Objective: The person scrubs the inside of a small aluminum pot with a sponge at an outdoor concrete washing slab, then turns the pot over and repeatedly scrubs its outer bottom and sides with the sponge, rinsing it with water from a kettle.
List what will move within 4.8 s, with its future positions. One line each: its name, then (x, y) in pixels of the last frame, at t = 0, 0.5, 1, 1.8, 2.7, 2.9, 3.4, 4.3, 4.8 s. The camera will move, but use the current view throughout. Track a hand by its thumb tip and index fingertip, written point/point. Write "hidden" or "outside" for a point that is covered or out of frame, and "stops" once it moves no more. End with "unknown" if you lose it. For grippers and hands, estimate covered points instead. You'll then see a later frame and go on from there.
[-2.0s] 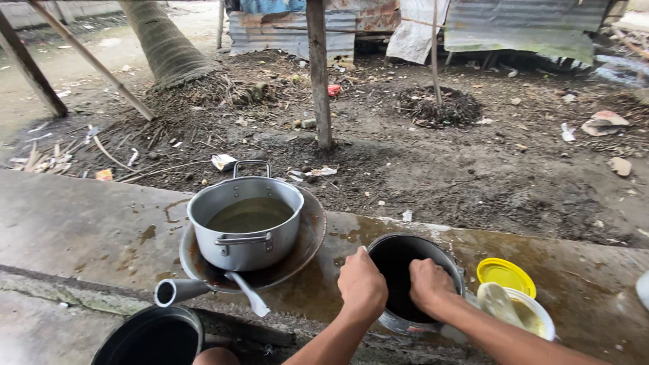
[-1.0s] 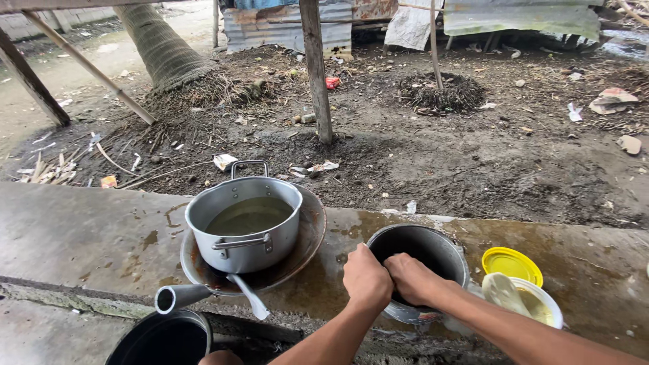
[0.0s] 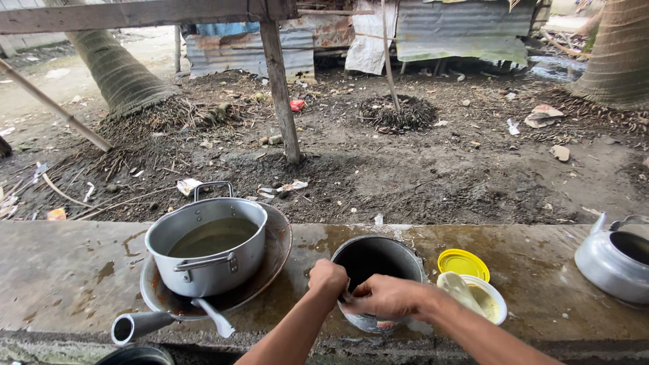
small aluminum pot with red label: (378, 281) (396, 284) (361, 279) (408, 284) (395, 210) (373, 214) (390, 275) (382, 257) (396, 268)
gray scouring sponge: (348, 297) (439, 249) (488, 256) (411, 214) (433, 224) (438, 226) (375, 202) (425, 204) (431, 207)
left hand: (336, 274)/(332, 276) (383, 248)/(370, 224) (410, 286)/(408, 295) (382, 229)/(395, 260) (325, 175)/(349, 187) (314, 186)/(335, 183) (342, 211)/(381, 245) (314, 211)/(350, 239) (319, 225)/(364, 222)
right hand: (349, 308)/(355, 312) (454, 244)/(451, 243) (507, 252)/(498, 245) (400, 203)/(400, 231) (451, 217)/(417, 216) (434, 227)/(409, 217) (375, 189)/(380, 219) (429, 208)/(420, 221) (422, 210)/(418, 222)

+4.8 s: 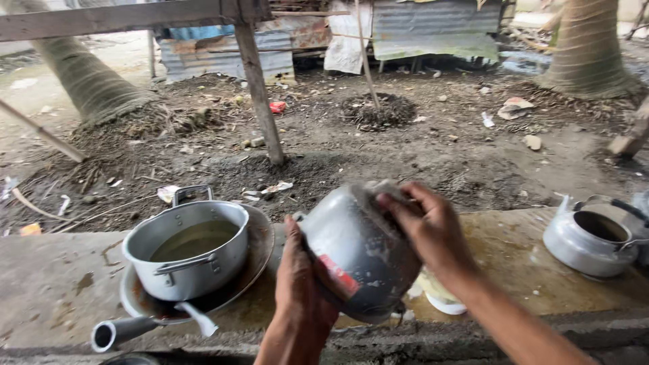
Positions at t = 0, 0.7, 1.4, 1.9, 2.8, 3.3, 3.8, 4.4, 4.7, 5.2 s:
small aluminum pot with red label: (357, 252) (342, 251) (343, 254) (350, 260) (336, 259) (324, 254) (353, 266) (342, 262) (342, 265) (334, 262)
gray scouring sponge: (386, 192) (361, 189) (363, 196) (372, 197) (382, 212) (362, 216) (364, 195) (370, 208) (376, 210) (372, 218)
left hand: (281, 216)/(327, 211) (268, 218)/(317, 213) (270, 216)/(312, 219) (268, 227)/(314, 225) (260, 234)/(295, 226) (253, 223)/(291, 222) (287, 216)/(327, 221) (267, 223)/(306, 225) (269, 221)/(309, 228) (264, 218)/(304, 223)
right hand: (377, 195)/(376, 207) (362, 218)/(363, 204) (370, 209)/(365, 210) (372, 215)/(370, 209) (376, 221)/(376, 220) (370, 230)/(379, 221) (371, 212)/(381, 196) (375, 217)/(375, 214) (378, 224)/(376, 224) (371, 232)/(369, 222)

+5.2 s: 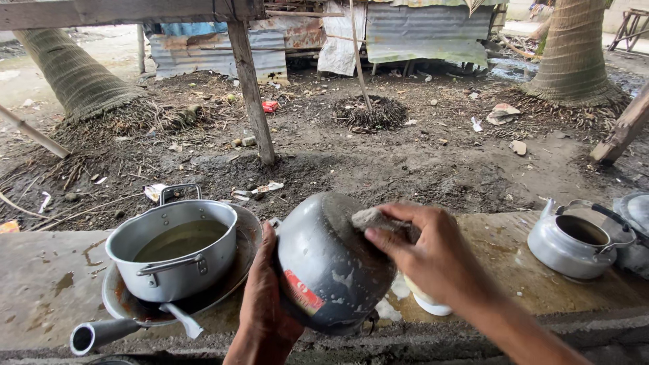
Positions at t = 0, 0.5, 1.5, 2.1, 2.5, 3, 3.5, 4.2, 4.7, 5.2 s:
small aluminum pot with red label: (335, 264) (342, 268) (346, 289) (315, 276) (351, 282) (316, 249) (348, 247) (336, 263) (340, 260) (334, 268)
gray scouring sponge: (372, 220) (379, 214) (312, 220) (311, 215) (319, 203) (371, 195) (277, 233) (381, 193) (403, 175) (345, 208)
left hand: (265, 219)/(305, 225) (268, 223)/(307, 230) (294, 225)/(327, 219) (273, 230)/(307, 224) (288, 226)/(325, 234) (257, 244)/(287, 234) (266, 257)/(289, 241) (262, 239)/(294, 235) (265, 232)/(304, 227) (263, 235)/(301, 231)
right hand: (372, 234)/(369, 224) (372, 228)/(371, 220) (317, 224)/(318, 213) (314, 244)/(321, 209) (337, 192)/(331, 223) (378, 211)/(374, 215) (269, 280)/(271, 253) (382, 189)/(379, 190) (395, 167)/(410, 151) (333, 223)/(338, 210)

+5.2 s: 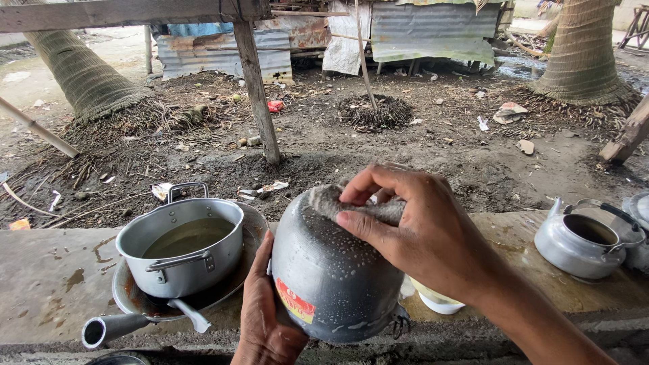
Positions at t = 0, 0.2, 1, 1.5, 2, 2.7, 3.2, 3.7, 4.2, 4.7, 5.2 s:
small aluminum pot with red label: (339, 267) (338, 268) (354, 275) (354, 276) (339, 271) (350, 271) (352, 273) (351, 272) (351, 267) (344, 270) (349, 273)
gray scouring sponge: (350, 206) (347, 212) (381, 193) (378, 193) (376, 216) (382, 208) (380, 226) (380, 232) (392, 218) (369, 239) (384, 207)
left hand: (268, 233)/(305, 230) (269, 230)/(308, 226) (283, 226)/(322, 232) (286, 229)/(323, 234) (265, 231)/(301, 229) (273, 227)/(312, 229) (280, 228)/(317, 231) (275, 228)/(316, 229) (278, 222)/(319, 227) (277, 220)/(318, 226) (276, 222)/(323, 230)
right hand: (338, 221)/(343, 208) (336, 233)/(342, 198) (374, 202)/(373, 176) (373, 205)/(371, 199) (373, 223)/(370, 219) (381, 218)/(365, 214) (409, 216)/(374, 210) (405, 223)/(379, 230) (398, 214)/(389, 219) (397, 217)/(376, 228) (388, 213)/(371, 212)

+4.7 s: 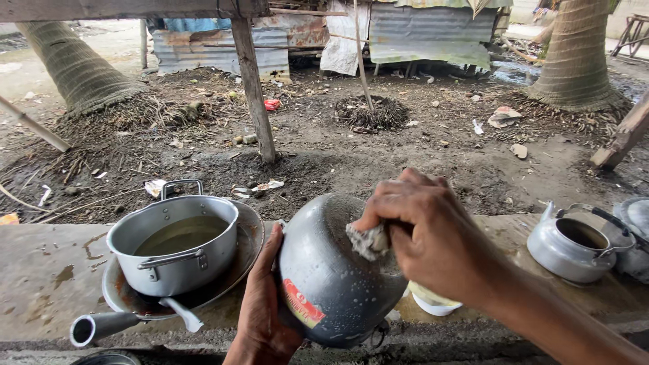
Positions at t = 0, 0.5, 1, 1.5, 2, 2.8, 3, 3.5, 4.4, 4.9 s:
small aluminum pot with red label: (343, 271) (344, 275) (337, 279) (344, 280) (332, 256) (337, 253) (330, 260) (335, 261) stops
gray scouring sponge: (368, 239) (383, 208) (351, 231) (363, 212) (401, 245) (396, 313) (396, 314) (394, 321) (388, 329) (377, 314)
left hand: (275, 219)/(316, 226) (275, 221)/(322, 230) (273, 226)/(321, 234) (275, 226)/(321, 237) (271, 243)/(306, 239) (294, 235)/(319, 246) (286, 248)/(297, 261) (292, 243)/(294, 265) (320, 250)/(297, 264) (324, 229)/(286, 224)
right hand: (396, 218)/(375, 228) (387, 214)/(370, 213) (393, 216)/(369, 213) (373, 218)/(358, 215) (411, 237)/(405, 234) (409, 304)/(404, 297) (407, 305)/(402, 298) (398, 299)/(389, 295) (394, 316)/(383, 316) (372, 295)/(377, 295)

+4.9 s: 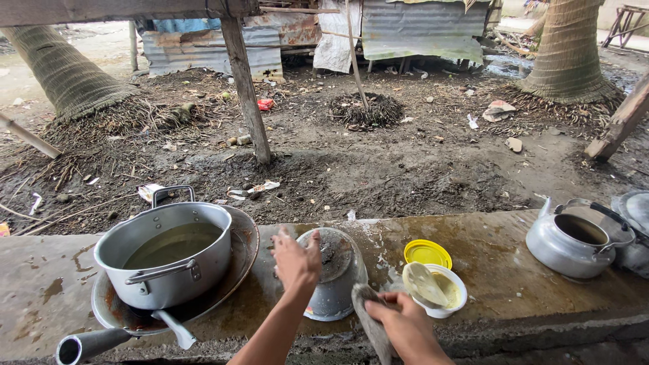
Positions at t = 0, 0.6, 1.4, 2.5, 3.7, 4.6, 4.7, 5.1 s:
small aluminum pot with red label: (331, 273) (321, 248) (322, 246) (327, 253) stops
gray scouring sponge: (372, 319) (332, 233) (330, 214) (333, 218) (339, 227) (331, 219) (332, 216) (338, 229)
left hand: (317, 233)/(277, 229) (312, 214)/(297, 217) (314, 216)/(297, 218) (317, 220)/(299, 222) (314, 219)/(296, 222) stops
right hand: (367, 300)/(372, 299) (337, 240)/(342, 235) (330, 213)/(337, 210) (333, 216)/(339, 213) (335, 229)/(343, 230) (332, 218)/(339, 217) (331, 216)/(339, 216) (334, 229)/(341, 230)

